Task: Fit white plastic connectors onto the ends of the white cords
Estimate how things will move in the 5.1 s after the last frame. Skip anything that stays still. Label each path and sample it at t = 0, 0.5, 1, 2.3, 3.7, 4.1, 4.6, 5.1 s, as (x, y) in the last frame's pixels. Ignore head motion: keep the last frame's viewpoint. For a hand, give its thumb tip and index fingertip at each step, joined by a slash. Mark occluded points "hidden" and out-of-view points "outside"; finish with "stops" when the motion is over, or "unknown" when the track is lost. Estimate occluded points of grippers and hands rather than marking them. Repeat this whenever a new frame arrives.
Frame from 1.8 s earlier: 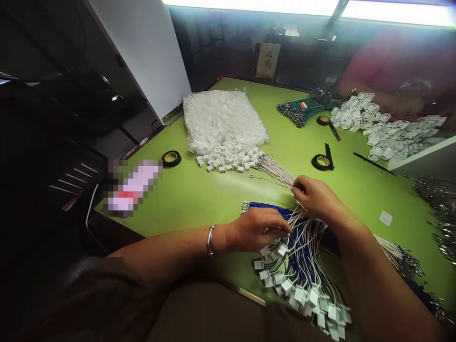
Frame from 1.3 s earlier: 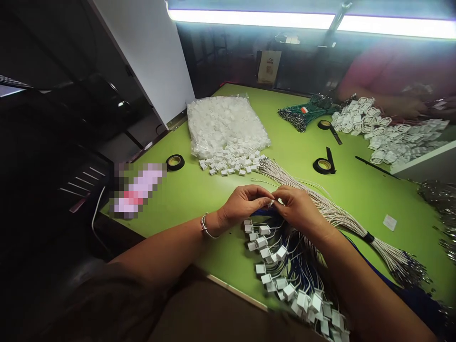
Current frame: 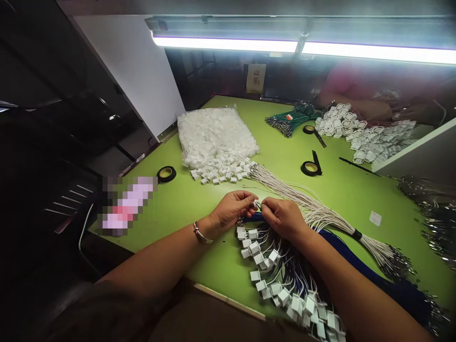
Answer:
bundle of cords with white connectors: (285, 276) (285, 276) (285, 276) (339, 316) (289, 281) stops
bunch of blue wires: (254, 218) (254, 218) (254, 218) (277, 218) (250, 207) stops
white plastic connector: hidden hidden hidden hidden (219, 174) (249, 192) (255, 197) (251, 205)
left hand: (257, 197)/(257, 201) (262, 201)/(259, 203) (265, 208)/(262, 208) (254, 198)/(261, 200) (219, 176)/(221, 175) (251, 191)/(250, 188) (257, 197)/(253, 195) (252, 206)/(250, 206)
right hand: (265, 207)/(265, 215) (264, 207)/(264, 214) (265, 211)/(265, 218) (319, 292)/(310, 288) (251, 203)/(252, 203) (260, 195)/(261, 200) (260, 202)/(260, 207) (256, 209)/(255, 215)

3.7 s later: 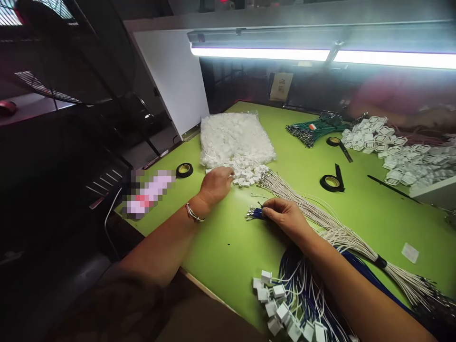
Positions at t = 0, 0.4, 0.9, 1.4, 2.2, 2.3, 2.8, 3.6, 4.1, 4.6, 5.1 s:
white plastic connector: (232, 176) (261, 198) (266, 204) (260, 211) (263, 203) (265, 203) (266, 206) (266, 208) (285, 267) hidden hidden
left hand: (232, 178)/(234, 177) (262, 197)/(262, 194) (268, 204)/(264, 202) (262, 213)/(259, 212) (264, 205)/(262, 202) (264, 204)/(262, 201) (264, 205)/(261, 202) (267, 208)/(264, 206) (284, 274)/(289, 277) (244, 183)/(245, 180) (247, 179)/(251, 177)
right hand: (262, 210)/(262, 209) (271, 203)/(272, 208) (271, 210)/(270, 215) (265, 216)/(264, 222) (271, 197)/(270, 199) (273, 201)/(271, 203) (276, 208)/(273, 211) (272, 212)/(270, 217) (269, 212)/(266, 212) (261, 217)/(260, 220) (269, 207)/(267, 209)

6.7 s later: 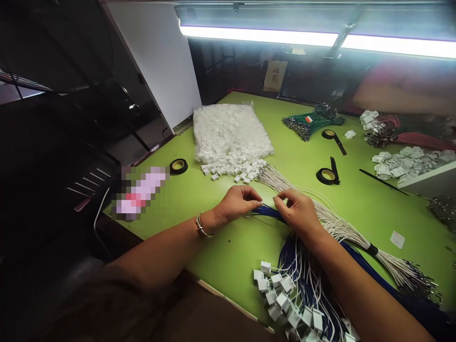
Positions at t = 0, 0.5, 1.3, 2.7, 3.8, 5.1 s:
white plastic connector: (261, 201) (261, 202) (265, 201) (268, 210) (246, 226) (246, 226)
white plastic connector: hidden hidden hidden hidden (250, 180) (264, 203)
left hand: (265, 205)/(262, 203) (264, 205)/(261, 202) (267, 204)/(263, 201) (271, 217)/(269, 213) (251, 182)/(252, 179) (266, 201)/(265, 198)
right hand: (278, 201)/(277, 205) (296, 193)/(294, 194) (276, 205)/(272, 207) (274, 209)/(271, 214) (262, 211)/(262, 213) (272, 207)/(271, 212)

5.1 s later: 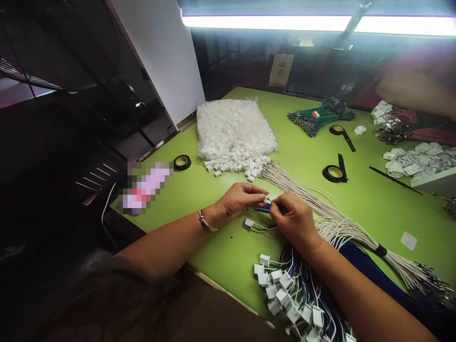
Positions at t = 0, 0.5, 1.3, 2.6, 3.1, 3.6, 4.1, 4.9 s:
white plastic connector: (267, 199) (268, 201) (270, 202) (267, 209) (265, 197) (268, 198) (269, 200) (256, 246)
left hand: (269, 198)/(268, 195) (268, 200)/(268, 197) (270, 204)/(269, 201) (275, 217)/(284, 200) (268, 197)/(267, 192) (270, 198)/(269, 194) (271, 200)/(269, 197) (254, 183)/(256, 180)
right hand: (276, 204)/(274, 209) (274, 205)/(271, 209) (292, 191)/(293, 193) (268, 203)/(262, 200) (279, 197)/(278, 205) (277, 203)/(280, 215) (279, 206)/(277, 212) (263, 211)/(265, 215)

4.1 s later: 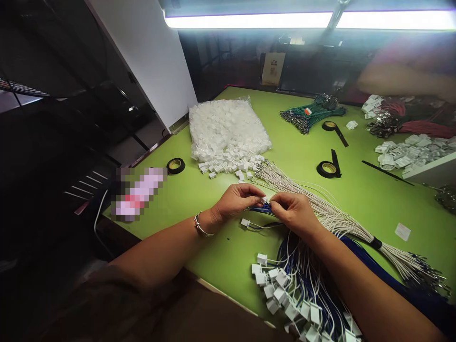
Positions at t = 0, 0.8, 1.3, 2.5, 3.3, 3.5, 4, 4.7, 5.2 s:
white plastic connector: (265, 199) (251, 245) stops
white plastic connector: hidden hidden (244, 177) (260, 198) (264, 208) (275, 222) (287, 248) (281, 248) (270, 211)
left hand: (265, 200)/(264, 197) (248, 184)/(250, 180) (240, 187)/(248, 186) (263, 194)/(262, 197) (269, 203)/(262, 205) (278, 225)/(273, 224) (289, 251)/(288, 248) (281, 251)/(282, 251) (272, 213)/(271, 213)
right hand: (274, 205)/(272, 211) (259, 210)/(261, 215) (257, 211)/(258, 214) (270, 204)/(268, 208) (270, 208)/(269, 214) (283, 190)/(281, 195) (270, 178)/(269, 181) (266, 194)/(263, 192) (270, 193)/(267, 192)

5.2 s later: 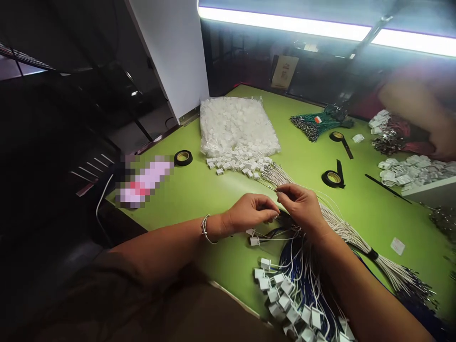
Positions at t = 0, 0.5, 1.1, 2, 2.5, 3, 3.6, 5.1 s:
white plastic connector: (277, 213) (270, 201) (274, 206) (294, 286) (273, 262) stops
white plastic connector: hidden hidden hidden hidden (228, 166) (262, 188) (270, 200) (271, 202)
left hand: (280, 216)/(279, 215) (273, 197)/(271, 199) (278, 203)/(272, 205) (289, 292)/(292, 286) (224, 172)/(225, 171) (267, 189)/(264, 185) (273, 201)/(270, 198) (274, 204)/(272, 202)
right hand: (278, 195)/(274, 194) (282, 206)/(278, 207) (279, 210)/(277, 215) (264, 215)/(261, 214) (266, 207)/(266, 209) (276, 201)/(272, 204) (274, 206)/(271, 210) (281, 186)/(281, 187)

